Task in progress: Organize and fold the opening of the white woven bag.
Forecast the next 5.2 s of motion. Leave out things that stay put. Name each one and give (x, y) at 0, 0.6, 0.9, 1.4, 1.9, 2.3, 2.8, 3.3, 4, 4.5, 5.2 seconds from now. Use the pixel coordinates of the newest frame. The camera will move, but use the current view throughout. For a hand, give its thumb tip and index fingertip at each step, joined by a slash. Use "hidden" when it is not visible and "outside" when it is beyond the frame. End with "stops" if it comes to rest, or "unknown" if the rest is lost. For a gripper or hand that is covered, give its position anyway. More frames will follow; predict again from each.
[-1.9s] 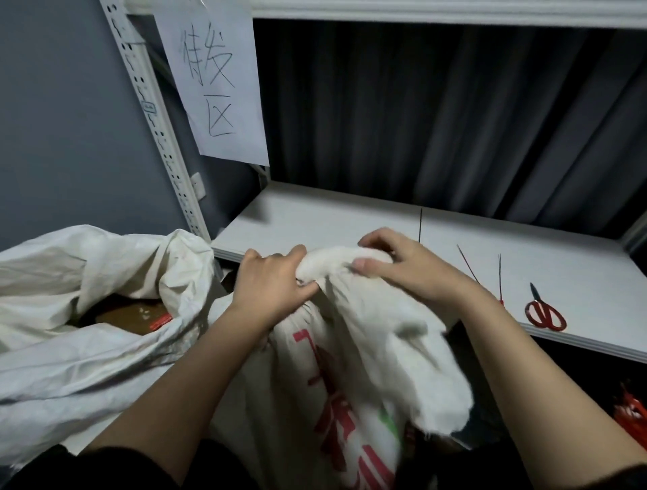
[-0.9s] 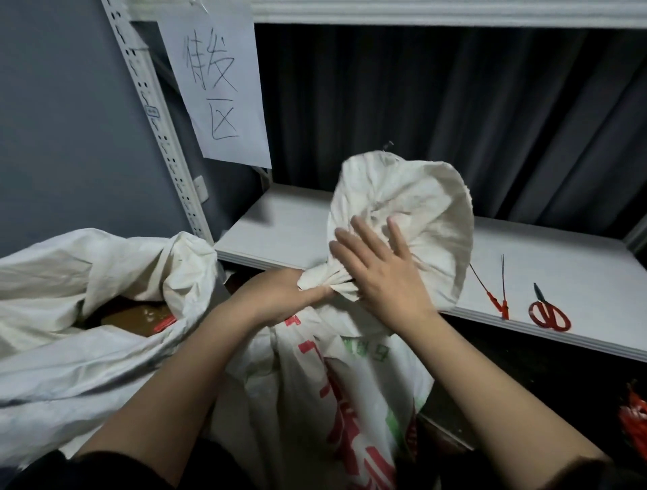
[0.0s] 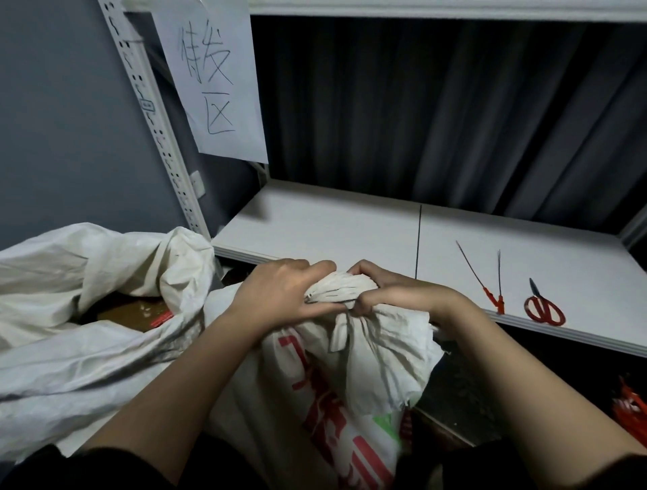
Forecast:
white woven bag with red and green print: (329, 374) (332, 367) (335, 363) (332, 368) (333, 365) (339, 364) (338, 361) (333, 362) (327, 371) (325, 365) (318, 367)
left hand: (343, 306)/(330, 269) (334, 286)/(325, 267) (324, 265)/(308, 268) (353, 288)/(342, 257) (323, 300)/(313, 275) (356, 314)/(343, 284) (343, 272)/(330, 265) (347, 270)/(342, 243) (365, 290)/(342, 260) (319, 261)/(316, 252) (312, 251)/(312, 238)
right hand: (355, 309)/(344, 288) (399, 279)/(389, 288) (402, 234)/(404, 212) (345, 295)/(344, 256) (387, 239)/(397, 215) (414, 230)/(411, 207) (393, 239)/(395, 207) (342, 281)/(344, 246) (333, 311)/(324, 271) (325, 330)/(340, 282) (325, 345)/(341, 305)

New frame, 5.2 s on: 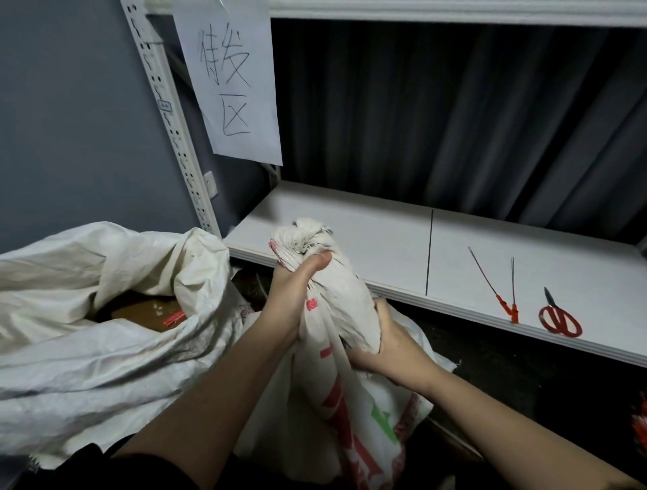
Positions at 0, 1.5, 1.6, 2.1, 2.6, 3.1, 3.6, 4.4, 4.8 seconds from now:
white woven bag with red and green print: (334, 374) (344, 377) (344, 378) (344, 381) (352, 387) (371, 373) (358, 383) stops
left hand: (329, 256)/(329, 242) (387, 305)/(370, 268) (387, 302)/(368, 267) (356, 284)/(352, 270) (369, 289)/(353, 272) (408, 279)/(391, 265) (377, 335)/(357, 303) (360, 358)/(347, 346) (362, 355)/(340, 323)

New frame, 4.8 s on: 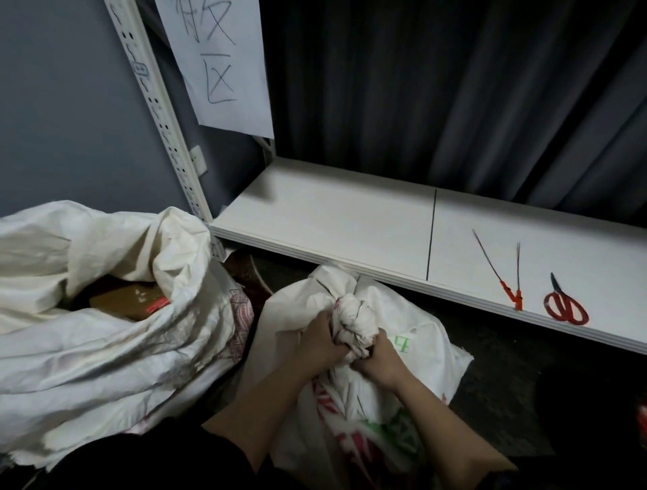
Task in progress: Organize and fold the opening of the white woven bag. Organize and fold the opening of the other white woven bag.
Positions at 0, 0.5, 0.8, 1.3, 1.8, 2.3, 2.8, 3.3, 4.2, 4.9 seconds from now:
white woven bag with red and green print: (352, 376) (367, 472) outside stops
white woven bag with red and blue print: (115, 329) (115, 329) (115, 329) (90, 335) (94, 332) (113, 332) (108, 337) (119, 330) (147, 334) (154, 331)
left hand: (357, 349)/(335, 312) (347, 367)/(309, 297) (313, 325)/(302, 288) (182, 300)/(166, 267) (161, 284)/(140, 253) (64, 264)/(67, 240) (85, 276)/(85, 224) (163, 296)/(174, 285) (99, 271)/(117, 243) (77, 232)/(81, 238)
right hand: (347, 363)/(363, 334) (377, 369)/(380, 328) (385, 306)/(371, 299) (198, 288)/(216, 285) (150, 259)/(148, 255) (213, 293)/(236, 305) (202, 295)/(196, 307) (182, 227)/(177, 214) (172, 199)/(169, 221) (125, 176)/(104, 183)

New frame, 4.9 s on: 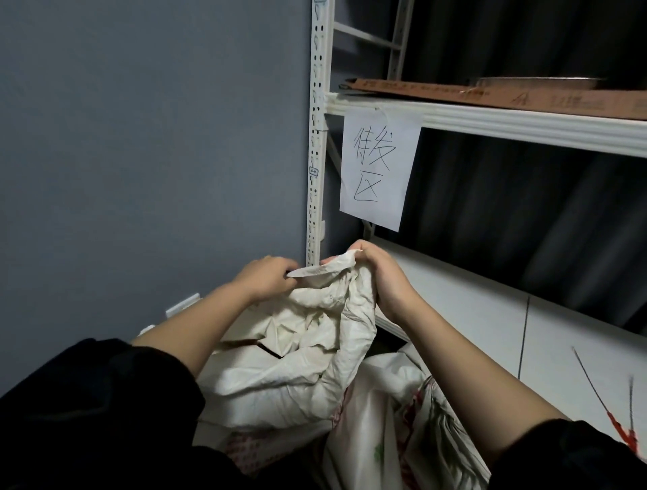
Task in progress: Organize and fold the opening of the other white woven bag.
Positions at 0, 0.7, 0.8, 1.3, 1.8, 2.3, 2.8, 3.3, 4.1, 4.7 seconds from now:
white woven bag with red and blue print: (283, 359) (273, 357) (281, 357) (279, 361) (283, 358) (283, 351) (278, 337) (256, 349) (269, 335) (278, 320)
left hand: (293, 279)/(293, 283) (252, 225)/(256, 223) (276, 225)/(275, 223) (242, 288)/(232, 285) (247, 283)/(231, 285) (216, 309)/(207, 301) (218, 244)/(196, 234) (216, 217)/(217, 225) (264, 268)/(252, 224) (247, 279)/(236, 252)
right hand: (353, 259)/(349, 262) (352, 245)/(359, 216) (301, 263)/(311, 221) (314, 244)/(305, 238) (329, 235)/(313, 234) (355, 216)/(341, 219) (201, 357)/(198, 322) (239, 314)/(239, 276) (303, 215)/(296, 215) (340, 148)/(344, 173)

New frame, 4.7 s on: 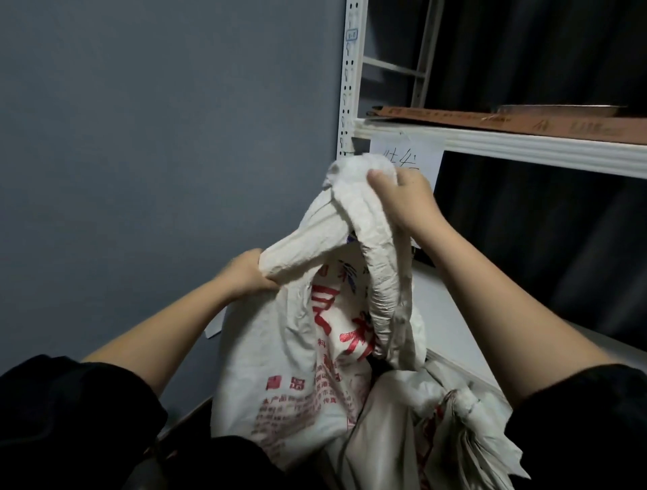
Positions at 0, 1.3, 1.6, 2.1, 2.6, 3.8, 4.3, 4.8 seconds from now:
white woven bag with red and blue print: (308, 323) (319, 294) (321, 292) (311, 294) (318, 290) (319, 286) (302, 283) (321, 287)
left hand: (280, 286)/(271, 261) (289, 215)/(284, 207) (326, 214)/(318, 217) (295, 218)/(301, 228) (305, 241)/(317, 229) (310, 229)/(309, 212) (278, 213)/(275, 208) (347, 245)/(332, 245)
right hand: (370, 172)/(372, 194) (430, 87)/(428, 97) (415, 51)/(421, 58) (370, 207)/(368, 188) (349, 126)/(348, 127) (389, 135)/(385, 147) (394, 145)/(378, 149) (362, 91)/(358, 103)

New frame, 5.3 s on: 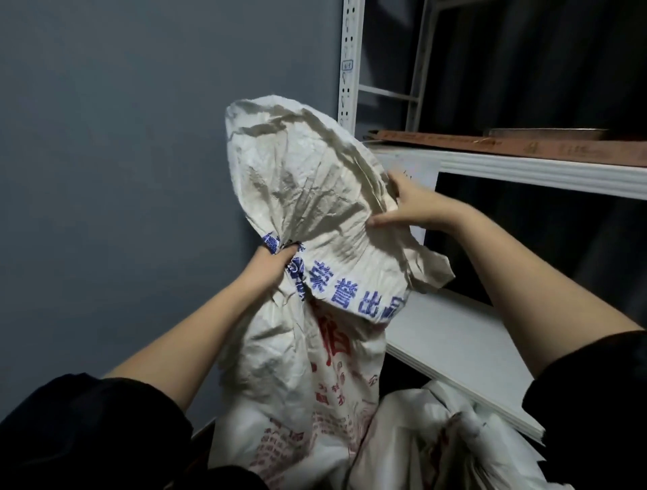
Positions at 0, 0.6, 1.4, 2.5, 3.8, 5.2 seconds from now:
left hand: (296, 242)/(293, 239) (320, 266)/(301, 279) (319, 252)/(317, 242) (318, 257)/(316, 264) (309, 276)/(307, 283) (323, 271)/(324, 267)
right hand: (365, 223)/(368, 181) (372, 128)/(380, 118) (334, 158)/(342, 128) (364, 184)/(372, 142) (427, 176)/(416, 174) (476, 135)/(447, 146)

